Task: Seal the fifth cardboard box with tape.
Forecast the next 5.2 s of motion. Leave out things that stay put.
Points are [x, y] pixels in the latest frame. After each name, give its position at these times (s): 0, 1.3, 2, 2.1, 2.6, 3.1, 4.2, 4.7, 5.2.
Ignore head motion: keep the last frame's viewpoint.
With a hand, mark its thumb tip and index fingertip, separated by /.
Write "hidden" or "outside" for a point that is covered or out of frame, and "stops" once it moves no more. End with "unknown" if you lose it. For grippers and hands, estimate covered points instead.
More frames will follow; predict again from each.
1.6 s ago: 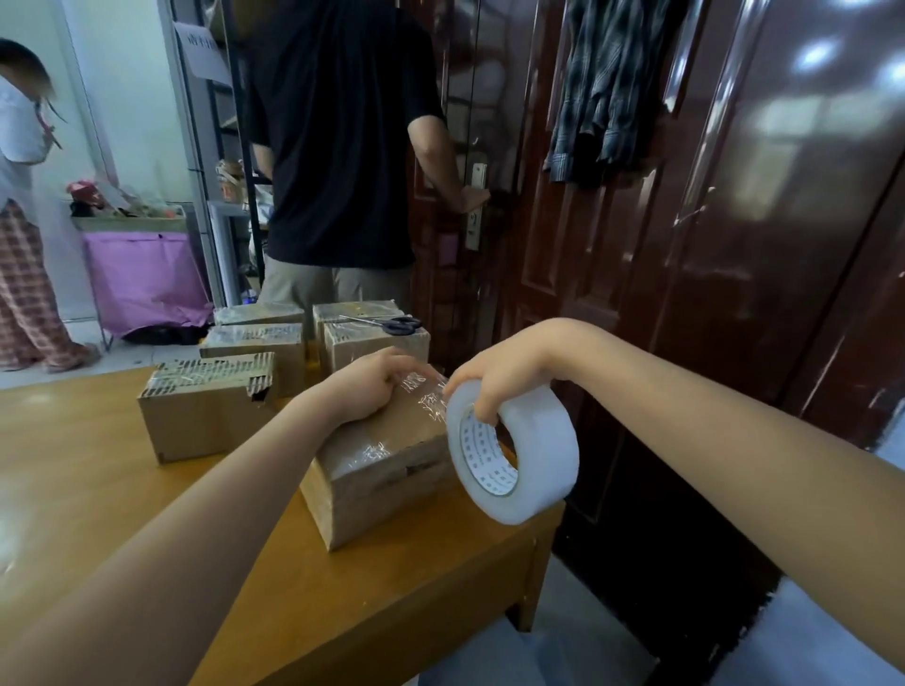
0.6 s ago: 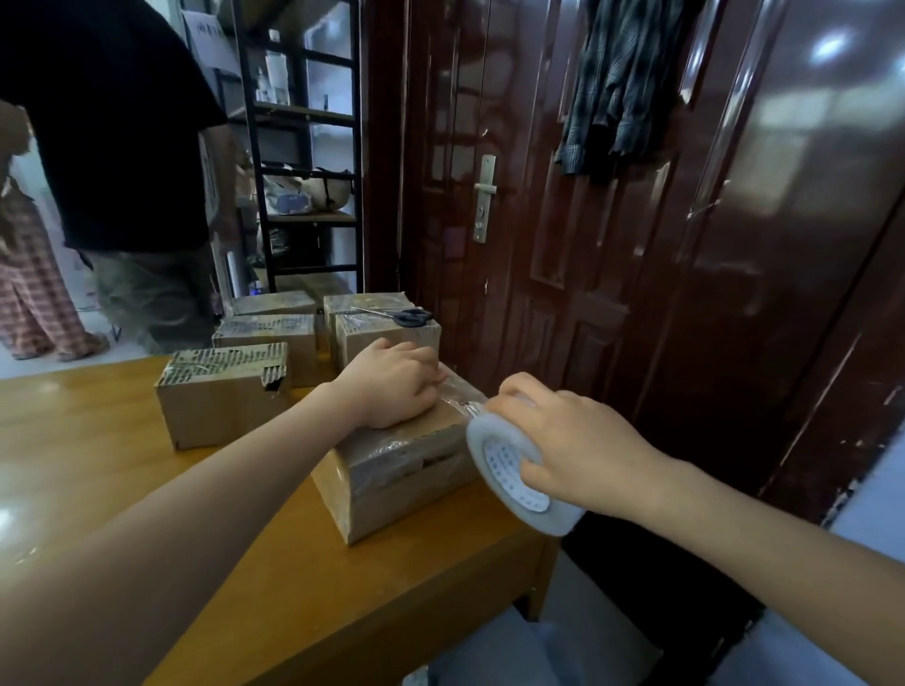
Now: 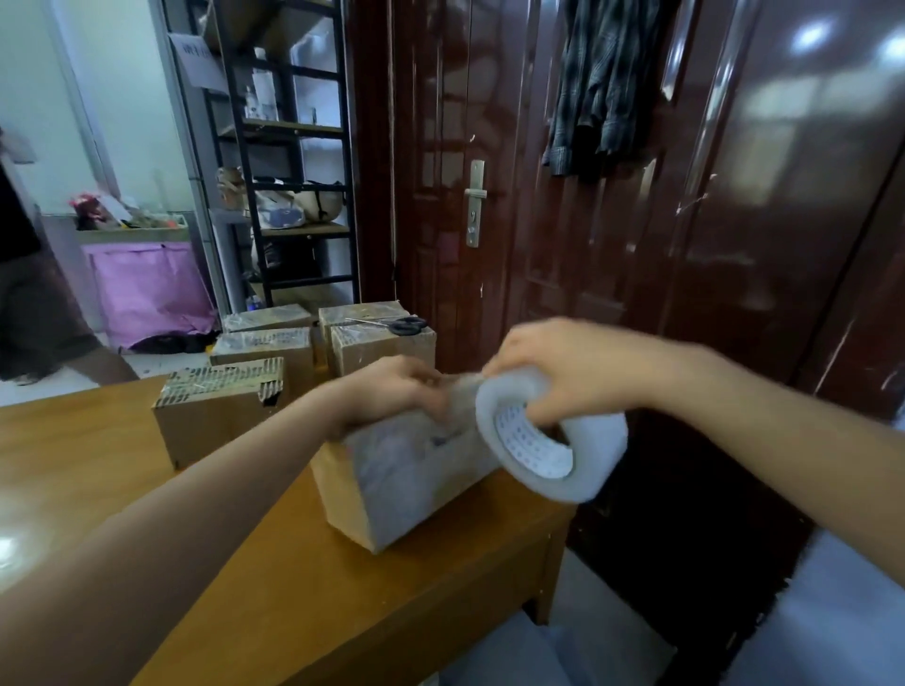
taped plain cardboard box: [403, 464] [393, 462] [385, 451] [380, 457] [388, 473] [389, 457] [402, 454] [389, 441] [394, 465]
roll of clear packing tape: [552, 433] [547, 463] [532, 479] [514, 467] [515, 469] [420, 328] [623, 557] [560, 485] [540, 483]
left hand: [458, 418]/[449, 388] [448, 431]/[403, 370] [407, 389]/[388, 419] [403, 398]/[386, 384] [457, 443]/[426, 394] [407, 383]/[405, 372] [446, 431]/[398, 361] [399, 392]/[383, 421] [430, 410]/[418, 390]
right hand: [518, 410]/[473, 373] [548, 453]/[481, 391] [518, 460]/[456, 420] [503, 450]/[445, 409] [522, 468]/[498, 395] [424, 321]/[411, 267] [628, 535]/[543, 482] [549, 460]/[491, 429] [533, 479]/[488, 409]

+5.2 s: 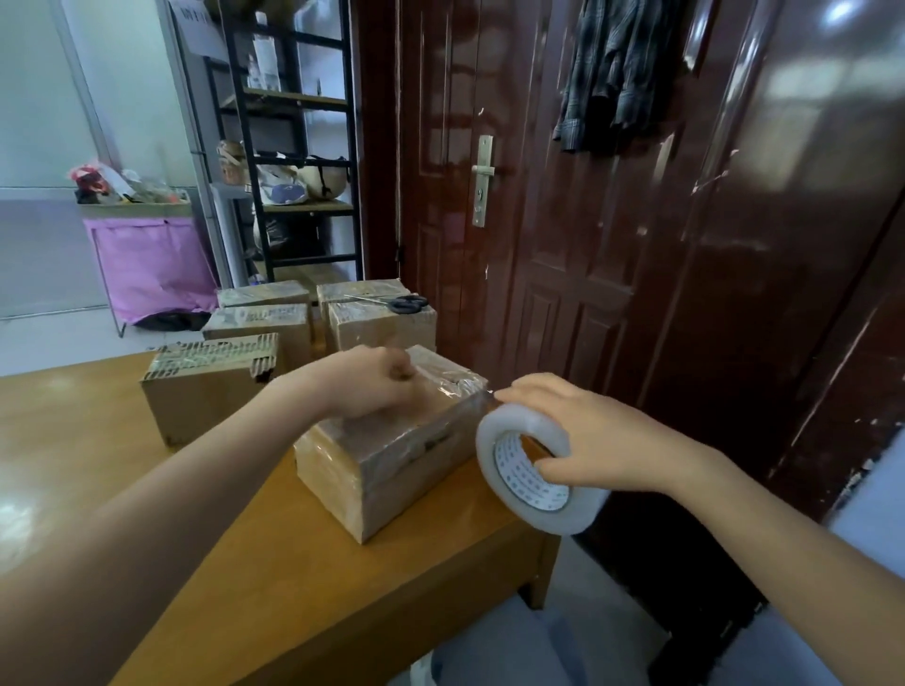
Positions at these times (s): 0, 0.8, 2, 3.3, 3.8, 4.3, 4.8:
taped plain cardboard box: [390, 446] [383, 426] [368, 423] [390, 423] [376, 427] [385, 406] [381, 416]
roll of clear packing tape: [542, 468] [433, 303] [525, 452] [434, 313] [422, 301] [571, 496] [531, 470]
left hand: [428, 389]/[417, 369] [385, 348]/[392, 346] [384, 366]/[367, 389] [395, 355]/[389, 339] [425, 398]/[388, 320] [422, 398]/[384, 341] [419, 367]/[389, 389]
right hand: [534, 463]/[489, 390] [439, 297]/[437, 227] [508, 431]/[450, 377] [413, 232]/[414, 251] [415, 325]/[414, 252] [548, 473]/[472, 421] [520, 444]/[453, 395]

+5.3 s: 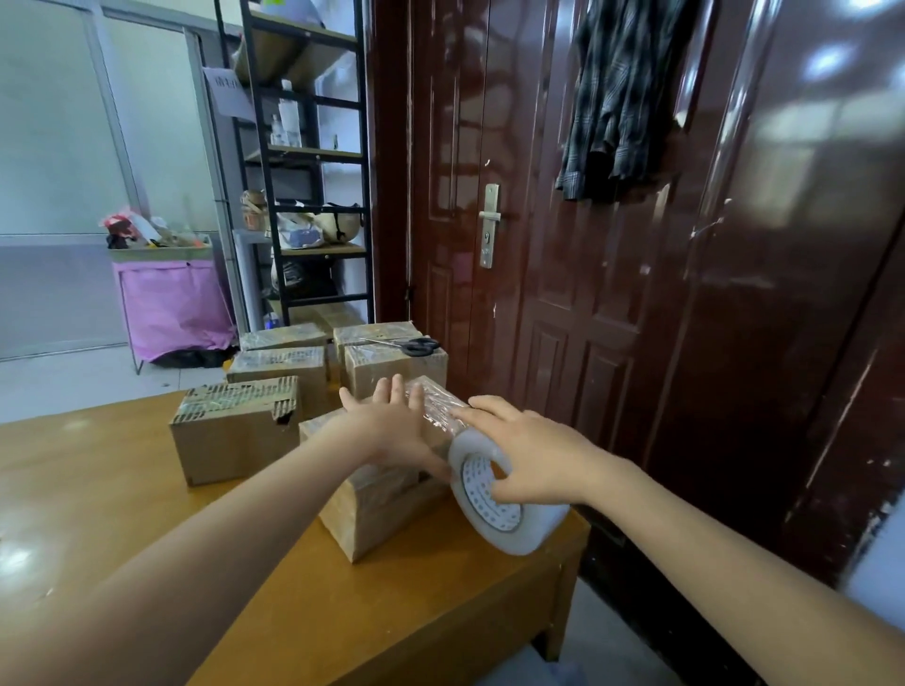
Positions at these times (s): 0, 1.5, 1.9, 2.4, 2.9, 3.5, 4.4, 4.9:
taped plain cardboard box: [382, 478] [374, 451] [380, 443] [409, 463] [395, 481] [406, 483] [397, 472] [394, 469]
roll of clear packing tape: [506, 489] [411, 341] [527, 499] [576, 530] [544, 528] [549, 465] [447, 364] [483, 415]
left hand: [452, 470]/[419, 383] [409, 425]/[375, 371] [411, 428]/[378, 391] [432, 424]/[423, 420] [410, 433]/[388, 437] [450, 439]/[433, 437] [443, 455]/[412, 400] [443, 454]/[407, 413]
right hand: [492, 484]/[453, 403] [412, 348]/[397, 278] [524, 486]/[482, 412] [545, 506]/[521, 459] [497, 499]/[485, 476] [519, 437]/[494, 373] [435, 376]/[445, 309] [483, 405]/[477, 324]

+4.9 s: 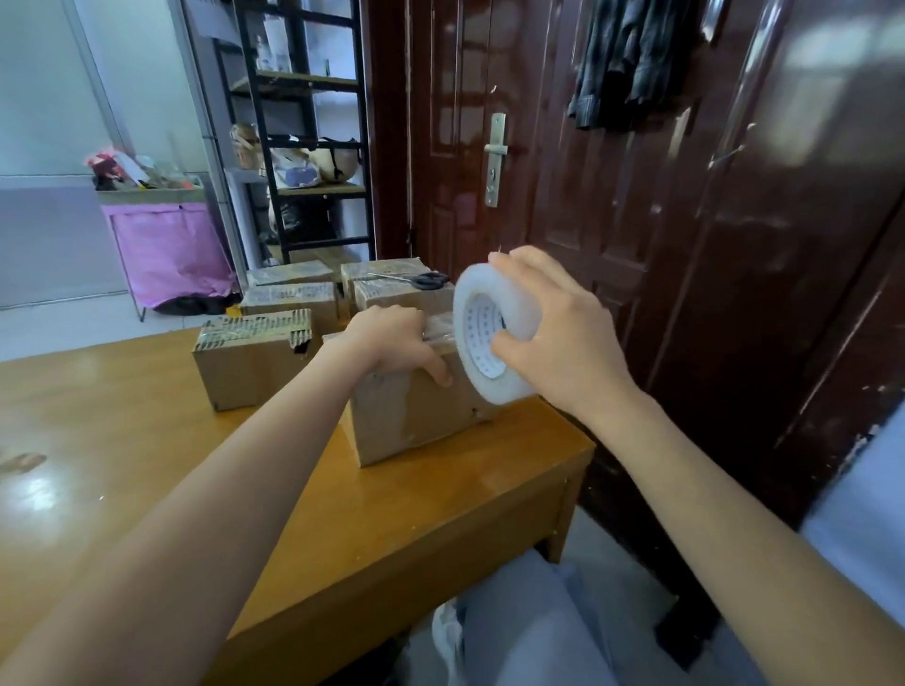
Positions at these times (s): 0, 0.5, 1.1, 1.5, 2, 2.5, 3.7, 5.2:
taped plain cardboard box: [410, 393] [409, 370] [399, 378] [406, 376] [402, 373] [404, 364] [402, 349] [407, 336]
roll of clear packing tape: [499, 334] [557, 421] [513, 408] [514, 402] stops
black-handled scissors: [413, 279] [413, 279] [413, 279] [413, 279] [409, 268] [419, 265] [419, 265] [542, 327]
left hand: [457, 378]/[420, 342] [436, 337]/[424, 339] [431, 319]/[437, 319] [456, 324]/[438, 321] [465, 346]/[436, 317] [467, 333]/[436, 318] [488, 336]/[464, 325] [491, 327]/[468, 315]
right hand: [499, 325]/[494, 244] [522, 402]/[474, 353] [478, 377]/[439, 334] [444, 249]/[446, 261] [412, 278]/[423, 284] [460, 340]/[462, 296] [447, 253]/[460, 269] [554, 343]/[560, 301]

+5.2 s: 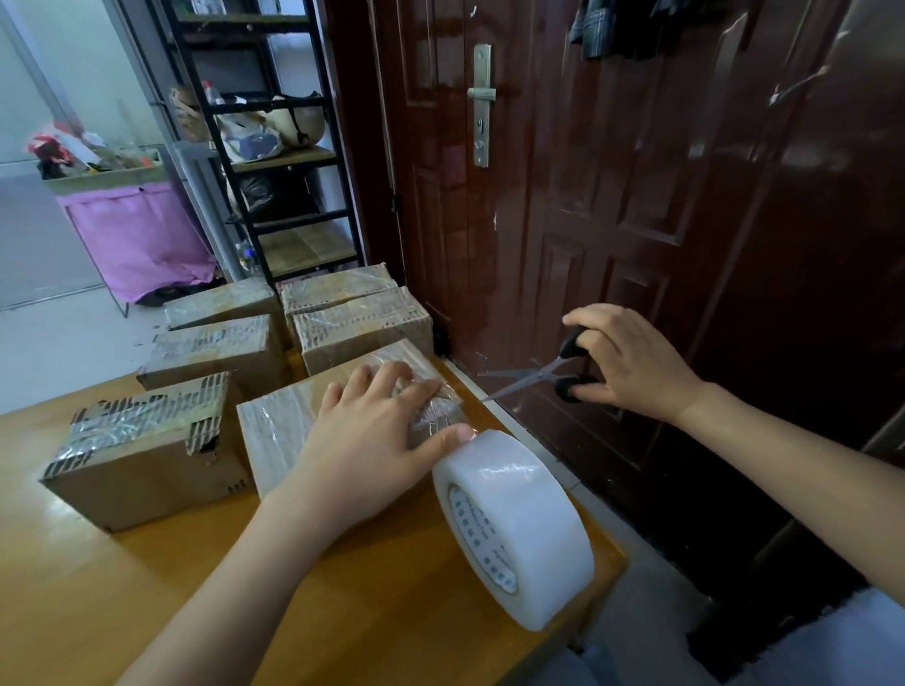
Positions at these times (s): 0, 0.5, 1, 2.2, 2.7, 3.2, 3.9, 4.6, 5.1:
roll of clear packing tape: [512, 528] [512, 528] [512, 528] [512, 528] [512, 528] [501, 530] [503, 537] [512, 551] [511, 552]
black-handled scissors: [549, 373] [528, 383] [529, 385] [377, 281] [360, 303] stops
left hand: [469, 429]/[443, 372] [472, 427]/[443, 372] [469, 428]/[442, 375] [467, 428]/[442, 372] [464, 431]/[442, 374] [458, 421]/[443, 373] [457, 407]/[444, 376] [441, 434]/[422, 390] [451, 409]/[424, 363]
right hand: [567, 386]/[573, 338] [543, 388]/[550, 345] [547, 372]/[551, 353] [386, 279]/[390, 266] [421, 318]/[439, 348] [467, 419]/[473, 428] [473, 417]/[484, 441] [473, 427]/[481, 450] [470, 427]/[464, 450]

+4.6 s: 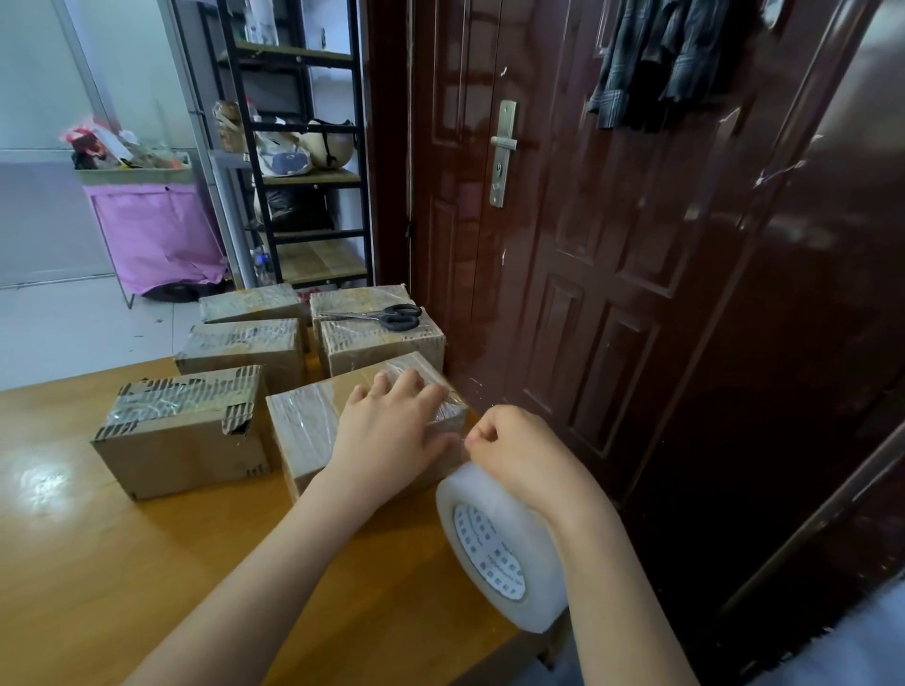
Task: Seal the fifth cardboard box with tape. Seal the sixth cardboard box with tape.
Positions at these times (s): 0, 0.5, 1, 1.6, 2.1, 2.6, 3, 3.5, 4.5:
taped plain cardboard box: [365, 436] [369, 437] [372, 443] [358, 435] [354, 427] [352, 428] [346, 431] [357, 429] [250, 434]
roll of clear packing tape: [503, 545] [502, 546] [505, 547] [531, 544] [497, 537] [487, 542] stops
cardboard box with black-striped tape and torn corner: [182, 430] [182, 430] [182, 430] [182, 430] [182, 430] [182, 430] [182, 430] [182, 430] outside
left hand: [447, 439]/[433, 399] [460, 416]/[438, 374] [371, 426]/[333, 365] [347, 483]/[328, 403] [331, 472]/[328, 410] [331, 471]/[331, 411] [335, 467]/[324, 407] [218, 390]/[179, 353] [51, 341]/outside
right hand: [478, 434]/[484, 453] [477, 433]/[470, 452] [484, 437]/[469, 452] [516, 432]/[505, 450] [400, 532]/[393, 535] [411, 521]/[387, 550] [457, 410]/[426, 421] [389, 367]/[428, 365] [266, 390]/[340, 343]

